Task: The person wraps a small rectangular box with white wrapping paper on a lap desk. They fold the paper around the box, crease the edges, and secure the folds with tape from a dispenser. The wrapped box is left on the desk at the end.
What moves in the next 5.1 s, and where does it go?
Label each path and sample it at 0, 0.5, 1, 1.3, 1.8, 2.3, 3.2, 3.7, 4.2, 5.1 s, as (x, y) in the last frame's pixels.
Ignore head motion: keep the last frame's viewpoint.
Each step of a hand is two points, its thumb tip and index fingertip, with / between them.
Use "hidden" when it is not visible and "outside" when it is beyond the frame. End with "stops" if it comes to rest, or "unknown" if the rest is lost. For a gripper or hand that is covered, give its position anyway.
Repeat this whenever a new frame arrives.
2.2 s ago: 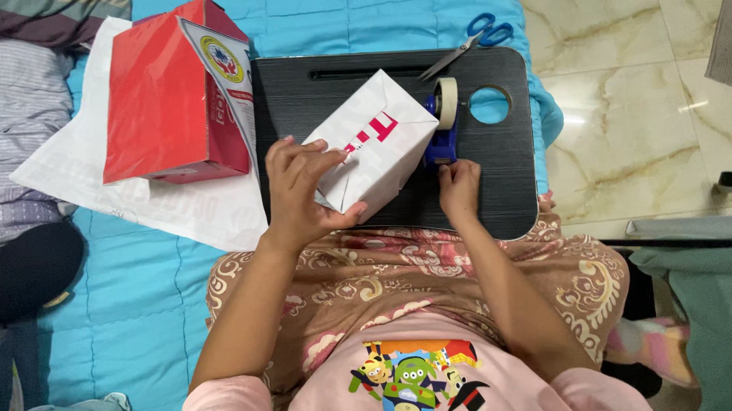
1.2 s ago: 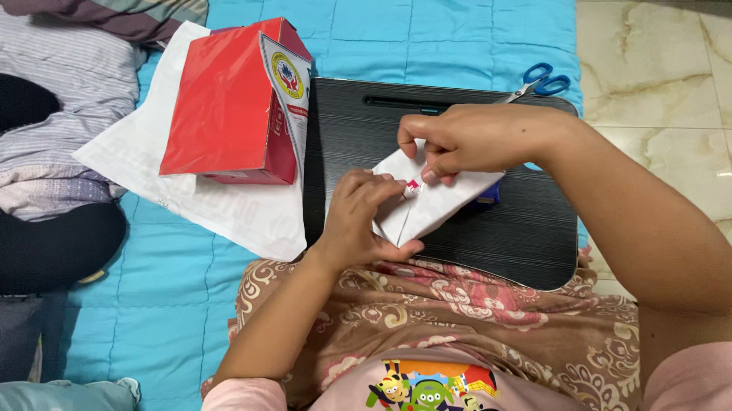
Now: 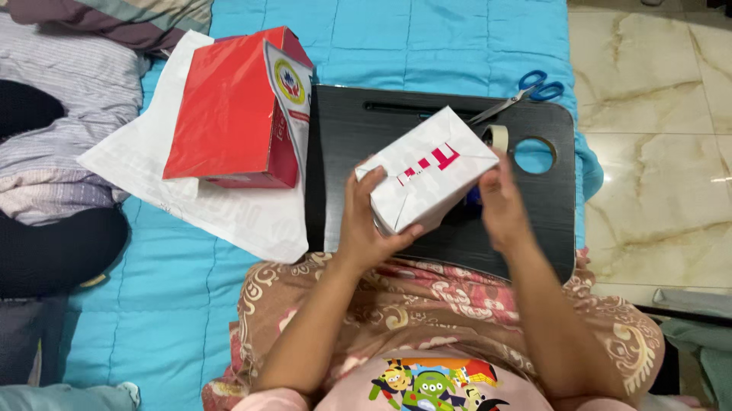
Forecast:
small box wrapped in white paper: (426, 174) (388, 182) (414, 190) (425, 173) (370, 193) (370, 198) (361, 202) (360, 205) (359, 202) (363, 197)
left hand: (423, 228)/(381, 169) (311, 191)/(295, 175) (320, 203)/(347, 184) (355, 197)/(321, 174) (416, 228)/(406, 188) (427, 261)/(430, 207) (395, 270)/(422, 219) (395, 274)/(424, 220) (394, 270)/(418, 225) (394, 273)/(434, 199)
right hand: (486, 166)/(477, 142) (462, 211)/(513, 173) (471, 225)/(518, 174) (490, 191)/(542, 130) (428, 214)/(431, 199) (441, 212)/(434, 212) (434, 219)/(433, 223) (425, 214)/(425, 217) (428, 213)/(433, 213) (473, 203)/(472, 203)

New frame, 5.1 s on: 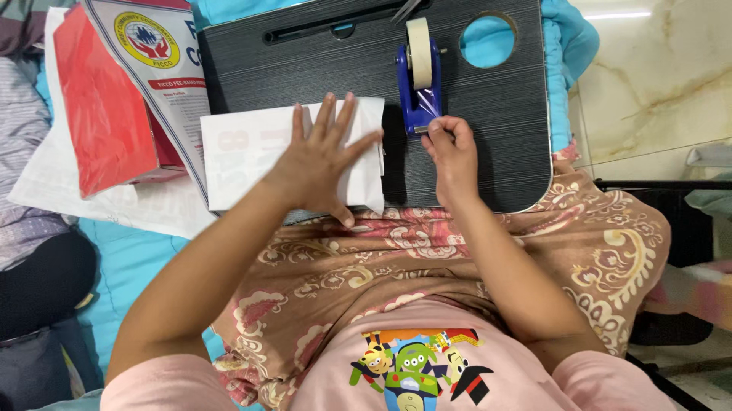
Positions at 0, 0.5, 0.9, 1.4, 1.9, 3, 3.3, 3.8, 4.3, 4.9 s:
small box wrapped in white paper: (293, 156) (296, 156) (322, 108) (339, 137) (335, 137) (335, 141) (317, 131) (311, 127) (312, 129) (307, 136)
left hand: (352, 230)/(379, 133) (359, 158)/(341, 96) (324, 127)/(238, 84) (319, 154)/(263, 132) (314, 179)/(226, 118) (306, 171)/(291, 124) (305, 191)/(291, 148) (319, 173)/(301, 165) (305, 171)/(295, 171) (312, 174)/(301, 173)
right hand: (433, 122)/(434, 121) (359, 195)/(386, 167) (370, 169)/(390, 93) (352, 144)/(377, 42) (374, 157)/(350, 156) (349, 184)/(340, 153) (347, 180)/(326, 143) (354, 177)/(333, 148) (343, 187)/(332, 154) (318, 144)/(322, 139)

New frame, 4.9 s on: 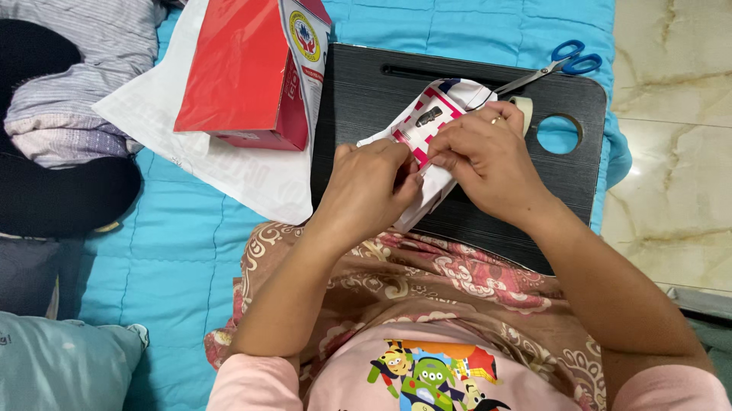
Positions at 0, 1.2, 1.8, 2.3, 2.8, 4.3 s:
small box wrapped in white paper: (426, 148) (435, 143) (437, 140) (437, 140) (441, 141) (404, 140)
left hand: (416, 179)/(404, 176) (430, 175)/(421, 173) (436, 168)/(421, 165) (427, 139)/(413, 130) (423, 146)/(416, 130) (394, 208)/(412, 174)
right hand: (433, 157)/(435, 155) (448, 169)/(455, 161) (454, 169)/(462, 166) (434, 181)/(433, 165) (450, 169)/(465, 175) (496, 172)/(504, 166)

